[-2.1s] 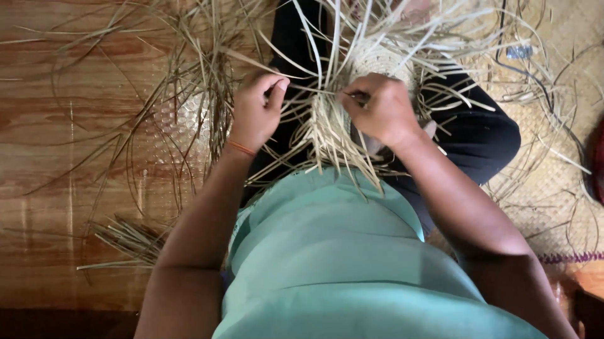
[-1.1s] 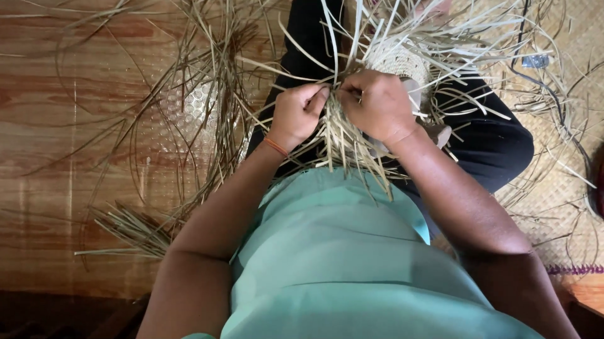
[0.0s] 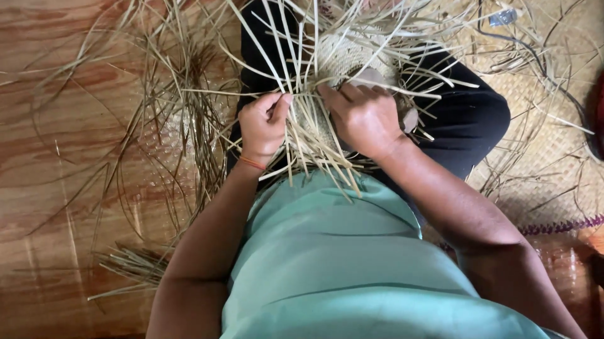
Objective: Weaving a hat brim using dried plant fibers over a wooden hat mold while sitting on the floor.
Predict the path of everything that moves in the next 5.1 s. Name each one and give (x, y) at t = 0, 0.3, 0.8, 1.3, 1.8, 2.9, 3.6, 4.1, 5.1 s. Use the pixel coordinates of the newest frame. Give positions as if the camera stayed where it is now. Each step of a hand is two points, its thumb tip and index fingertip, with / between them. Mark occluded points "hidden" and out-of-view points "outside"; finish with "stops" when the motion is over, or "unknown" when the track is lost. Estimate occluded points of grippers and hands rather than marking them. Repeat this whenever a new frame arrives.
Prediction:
partly woven straw hat on wooden mold: (353, 87) (353, 86) (349, 87) (350, 95) (350, 94) (349, 89) (348, 92) (344, 96) (341, 88)
right hand: (331, 99)/(326, 91) (328, 106)/(331, 99) (337, 114)/(334, 109) (362, 70)/(362, 66) (374, 85)/(398, 51) (326, 118)/(338, 83) (297, 118)/(298, 96) (297, 87)/(298, 87) (288, 110)/(285, 106)

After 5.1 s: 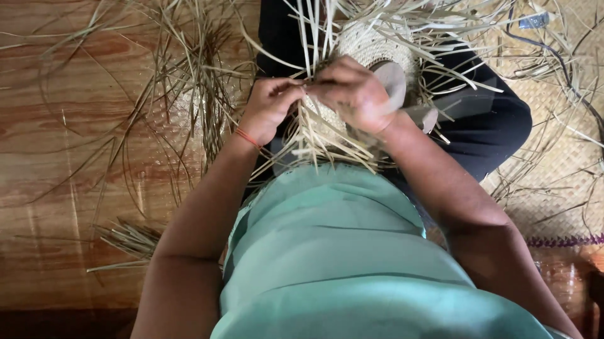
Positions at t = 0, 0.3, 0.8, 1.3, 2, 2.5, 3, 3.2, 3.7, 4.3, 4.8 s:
left hand: (303, 92)/(310, 87) (303, 85)/(306, 93) (306, 88)/(307, 87) (311, 92)/(316, 88) (306, 89)/(299, 99) (309, 92)/(303, 91) (313, 89)/(306, 85) (313, 86)/(300, 92) (321, 88)/(309, 95) (317, 86)/(297, 101) (310, 89)/(307, 88)
right hand: (310, 99)/(307, 94) (320, 104)/(307, 94) (325, 102)/(317, 92) (321, 81)/(323, 78) (321, 107)/(313, 100) (316, 72)/(322, 63) (325, 102)/(321, 97) (327, 109)/(321, 98) (343, 117)/(328, 97) (341, 108)/(329, 95) (324, 73)/(326, 59)

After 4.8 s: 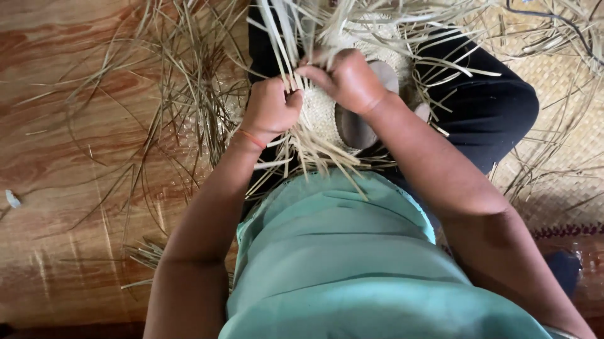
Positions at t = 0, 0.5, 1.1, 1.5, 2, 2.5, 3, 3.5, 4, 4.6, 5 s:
left hand: (296, 95)/(295, 95) (299, 90)/(295, 100) (304, 90)/(304, 83) (306, 89)/(305, 91) (311, 87)/(310, 87) (316, 84)/(306, 98) (318, 86)/(299, 94) (315, 85)/(306, 94) (312, 87)/(308, 91) (310, 78)/(297, 89) (307, 78)/(299, 91)
right hand: (304, 78)/(304, 65) (319, 99)/(306, 93) (314, 88)/(316, 81) (321, 81)/(319, 79) (320, 83)/(320, 79) (329, 88)/(325, 85) (323, 88)/(325, 82) (336, 86)/(329, 83) (334, 81)/(330, 75) (324, 205)/(325, 211) (306, 150)/(277, 118)

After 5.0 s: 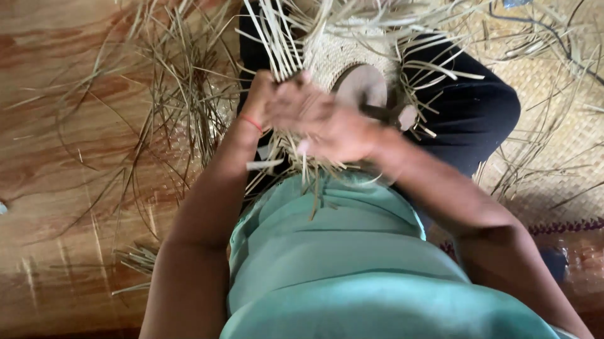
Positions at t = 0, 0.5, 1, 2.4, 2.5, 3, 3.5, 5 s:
partly woven straw hat on wooden mold: (349, 90) (339, 98) (367, 97) (354, 109) (347, 115) (323, 89) (308, 90) (306, 94)
left hand: (303, 83)/(296, 96) (286, 73)/(280, 69) (314, 107)/(302, 96) (327, 108)/(305, 92) (327, 107)/(306, 96) (315, 85)/(309, 84) (306, 81)/(296, 81) (303, 85)/(287, 74)
right hand: (303, 150)/(274, 121) (288, 188)/(271, 175) (308, 190)/(295, 184) (392, 106)/(387, 122) (397, 107)/(389, 127) (387, 93)/(380, 113) (376, 82)/(369, 102) (386, 77)/(368, 96)

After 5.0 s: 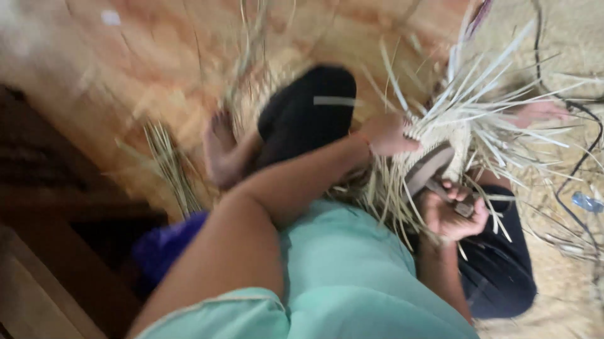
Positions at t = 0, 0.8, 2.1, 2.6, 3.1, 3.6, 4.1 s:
partly woven straw hat on wooden mold: (434, 158) (446, 157) (457, 178) stops
long dried fiber strand: hidden hidden hidden hidden (229, 69) (276, 65) (323, 77)
left hand: (416, 146)/(406, 127) (416, 145)/(407, 132) (221, 96)/(223, 96) (215, 97)/(218, 94) (217, 73)/(216, 70) (269, 75)/(271, 56) (326, 57)/(328, 47)
right hand: (484, 200)/(460, 200) (491, 189)/(477, 193) unknown

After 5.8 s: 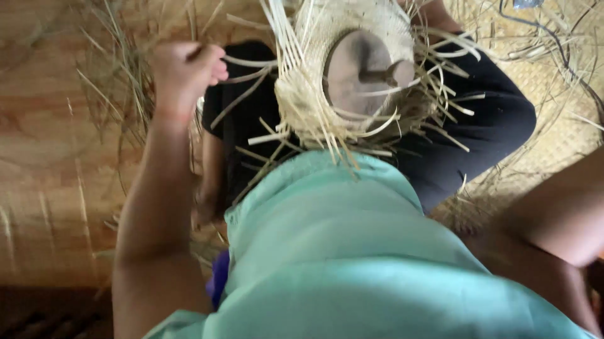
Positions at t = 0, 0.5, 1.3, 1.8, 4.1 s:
long dried fiber strand: hidden (414, 149) (318, 120) (350, 143) (431, 97)
left hand: (221, 55)/(227, 58) (389, 123)/(404, 100) (182, 73)/(197, 88) (320, 131)/(327, 109) (377, 58)/(387, 57)
right hand: (569, 45)/(553, 31) (407, 112)/(383, 102) (422, 152)/(422, 144) (382, 147)/(376, 136) (491, 82)/(498, 84)

